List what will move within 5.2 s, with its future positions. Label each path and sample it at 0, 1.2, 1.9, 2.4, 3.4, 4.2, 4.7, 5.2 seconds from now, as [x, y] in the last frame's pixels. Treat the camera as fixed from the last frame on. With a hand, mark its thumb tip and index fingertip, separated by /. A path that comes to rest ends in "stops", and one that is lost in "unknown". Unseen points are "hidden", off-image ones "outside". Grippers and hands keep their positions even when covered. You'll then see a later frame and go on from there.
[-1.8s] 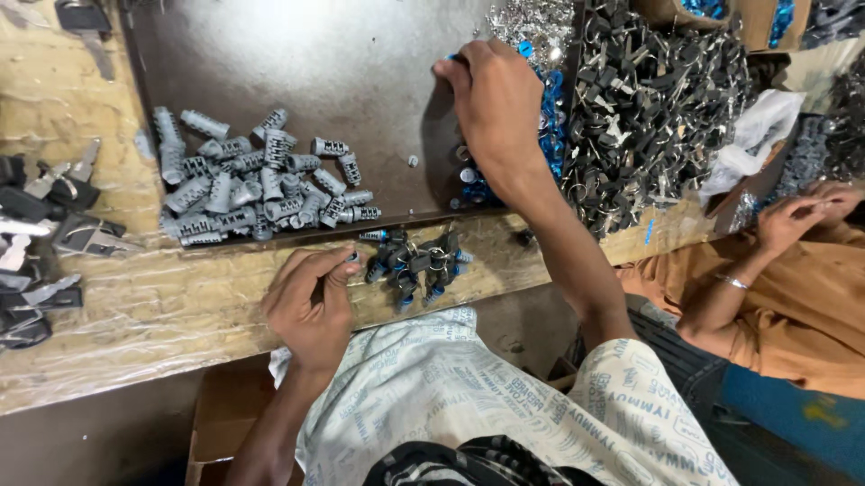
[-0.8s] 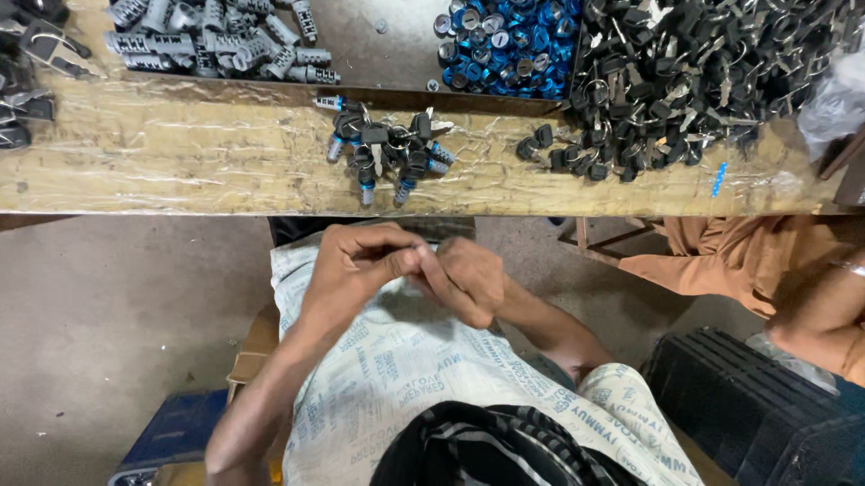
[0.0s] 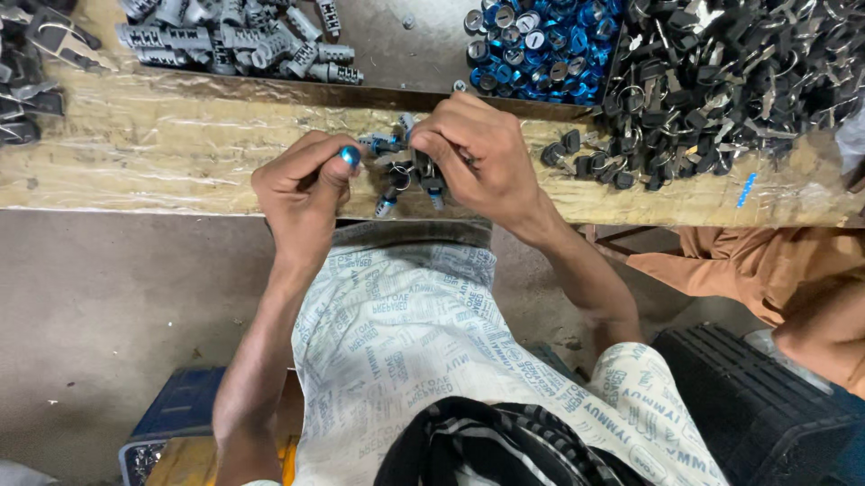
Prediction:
bunch of black keys with lock cylinders: [412, 165] [393, 147] stops
left hand: [350, 159]/[355, 149] [334, 148]/[335, 134] [387, 207]/[391, 204] [321, 145]/[333, 132] [372, 177]/[374, 177] [363, 172]/[362, 175] [312, 140]/[316, 142] [287, 135]/[294, 134]
right hand: [413, 141]/[422, 143] outside [394, 193]/[393, 171] outside [407, 193]/[407, 193] [389, 150]/[389, 135] outside outside

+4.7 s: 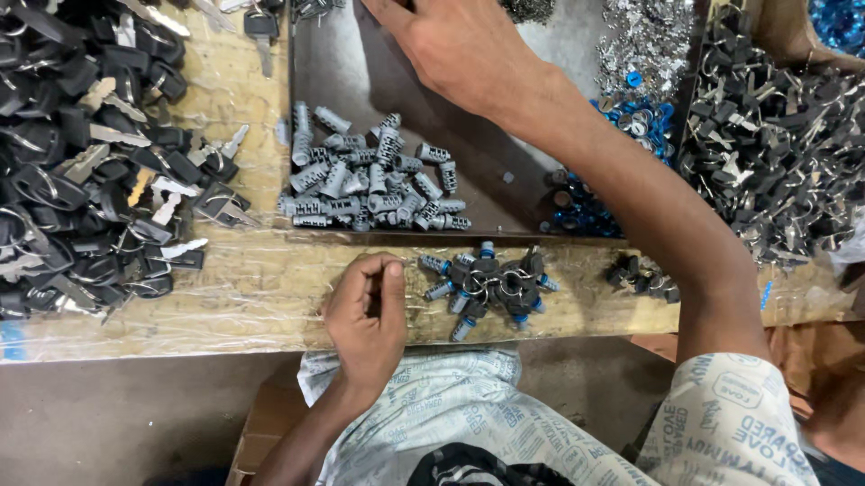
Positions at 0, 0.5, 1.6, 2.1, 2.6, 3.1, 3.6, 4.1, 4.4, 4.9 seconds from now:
grey lock cylinder: [432, 154] [432, 154] [432, 154] [432, 154] [497, 138] [519, 324] [507, 336] [481, 326] [480, 342] [401, 306]
left hand: [394, 267]/[395, 268] [372, 265]/[377, 262] [474, 313]/[481, 311] [428, 278]/[435, 277] [426, 272]/[433, 276] [491, 320]/[497, 332] [482, 329]/[475, 335] [465, 319]/[461, 317] [478, 345]/[465, 329] [396, 300]/[394, 289]
right hand: [401, 28]/[378, 2] [425, 42]/[416, 25] [501, 320]/[510, 309] [515, 201]/[510, 196] [498, 151]/[505, 124] [513, 333]/[529, 308] [499, 344]/[517, 323] [477, 337]/[492, 318] [471, 345]/[492, 334] [585, 105]/[583, 93]

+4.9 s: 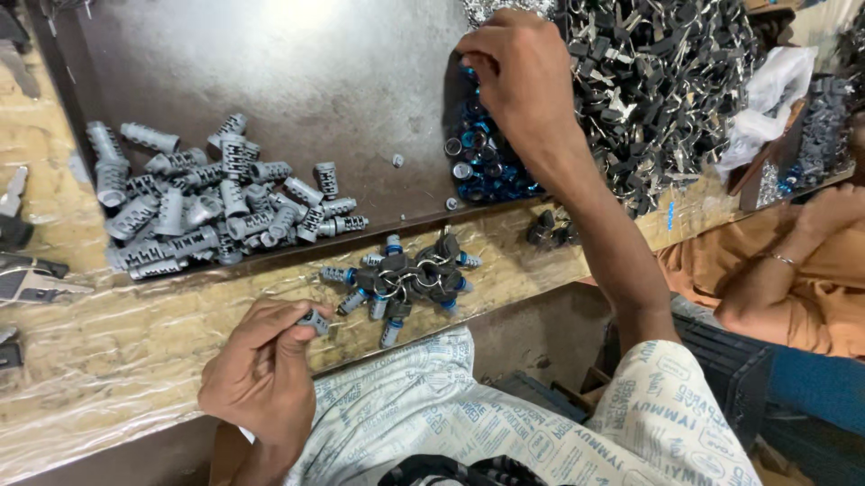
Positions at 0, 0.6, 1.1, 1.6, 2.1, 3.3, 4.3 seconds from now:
bunch of black keys with lock cylinders: [409, 278] [409, 278] [409, 278] [409, 278] [388, 285] [419, 279] [410, 284]
grey lock cylinder: [312, 321] [315, 323] [418, 373] [381, 353] [344, 332] [339, 332] [346, 327]
blue lock cap: [466, 70] [422, 73] [427, 368] [434, 364] [344, 325] [334, 323] [342, 320]
left hand: [308, 315]/[302, 303] [316, 316]/[310, 303] [425, 373]/[414, 359] [439, 357]/[441, 343] [346, 326]/[342, 312] [340, 322]/[336, 309] [347, 315]/[344, 302]
right hand: [466, 58]/[460, 46] [424, 85]/[428, 74] [440, 370]/[443, 352] [430, 375]/[435, 361] [421, 284]/[409, 259] [496, 265]/[484, 260] [440, 275]/[456, 255]

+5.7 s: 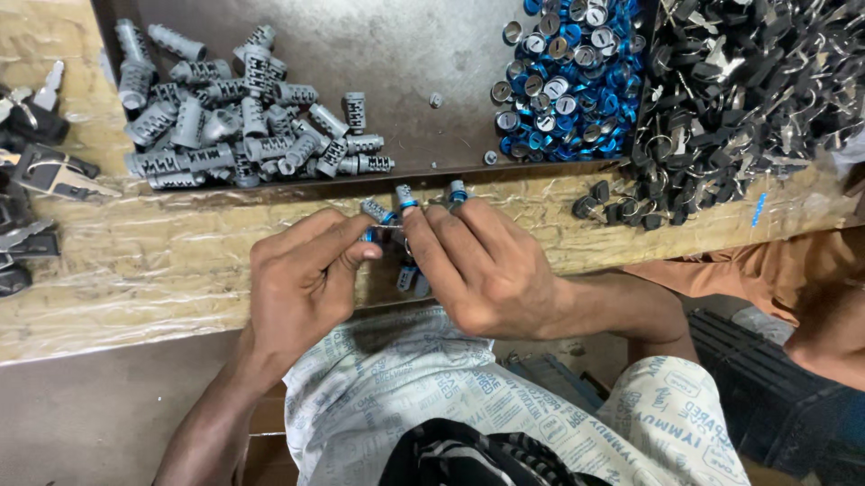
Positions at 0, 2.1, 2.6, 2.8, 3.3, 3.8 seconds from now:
left hand: [354, 240]/[370, 215] [375, 259]/[385, 258] [341, 240]/[343, 240] [351, 237]/[352, 238] [344, 227]/[348, 229] [429, 265]/[432, 262]
right hand: [438, 254]/[416, 209] [424, 214]/[417, 193] unknown

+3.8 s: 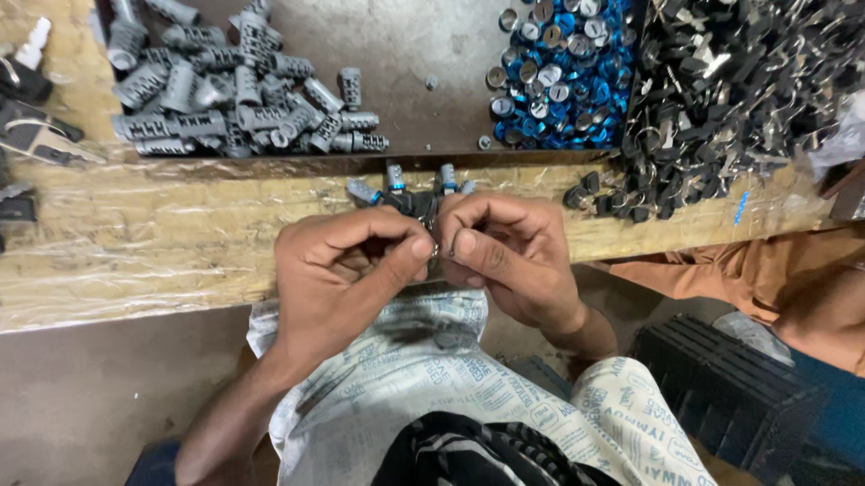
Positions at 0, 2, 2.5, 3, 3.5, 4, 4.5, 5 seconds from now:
grey lock cylinder: [253, 38] [253, 38] [253, 38] [253, 38] [253, 38] [253, 38] [347, 168] [409, 254]
left hand: [420, 246]/[423, 243] [348, 215]/[348, 209] [387, 247]/[406, 246] [385, 261]/[401, 264] [385, 245]/[392, 234] [321, 222]/[336, 215] [311, 229]/[330, 233] [381, 258]/[392, 259]
right hand: [464, 241]/[451, 249] outside [412, 250]/[421, 244] [405, 260]/[418, 258] [415, 248]/[392, 231] [336, 80]/[313, 45] [433, 44]/[383, 1] [416, 260]/[421, 232]

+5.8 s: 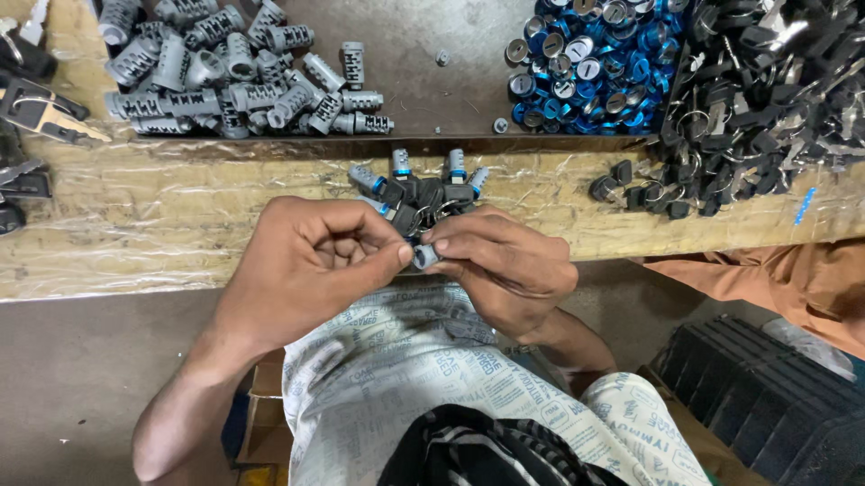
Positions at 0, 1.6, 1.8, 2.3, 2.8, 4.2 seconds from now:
grey lock cylinder: [424, 255] [334, 219] [338, 216] [348, 189] hidden hidden
blue lock cap: hidden hidden outside outside hidden [382, 142]
left hand: [404, 255]/[403, 265] [330, 215]/[322, 201] [339, 214]/[330, 201] [353, 188]/[343, 180] [420, 165]/[415, 146] [389, 157]/[384, 137]
right hand: [428, 262]/[440, 240] outside outside outside [537, 46]/[538, 44] [487, 167]/[490, 145]

